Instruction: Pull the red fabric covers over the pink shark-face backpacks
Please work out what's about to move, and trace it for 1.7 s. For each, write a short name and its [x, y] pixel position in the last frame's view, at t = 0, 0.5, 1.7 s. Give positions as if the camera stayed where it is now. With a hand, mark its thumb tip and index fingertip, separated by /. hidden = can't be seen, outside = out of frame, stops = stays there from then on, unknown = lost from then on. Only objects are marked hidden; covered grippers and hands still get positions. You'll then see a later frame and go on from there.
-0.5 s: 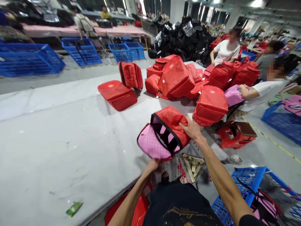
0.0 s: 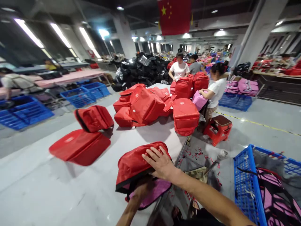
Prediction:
pink backpack with red fabric cover: [142, 174] [194, 185] [219, 155]
right hand: [147, 172]/[143, 155] [207, 176]/[206, 169] [220, 136]/[226, 144]

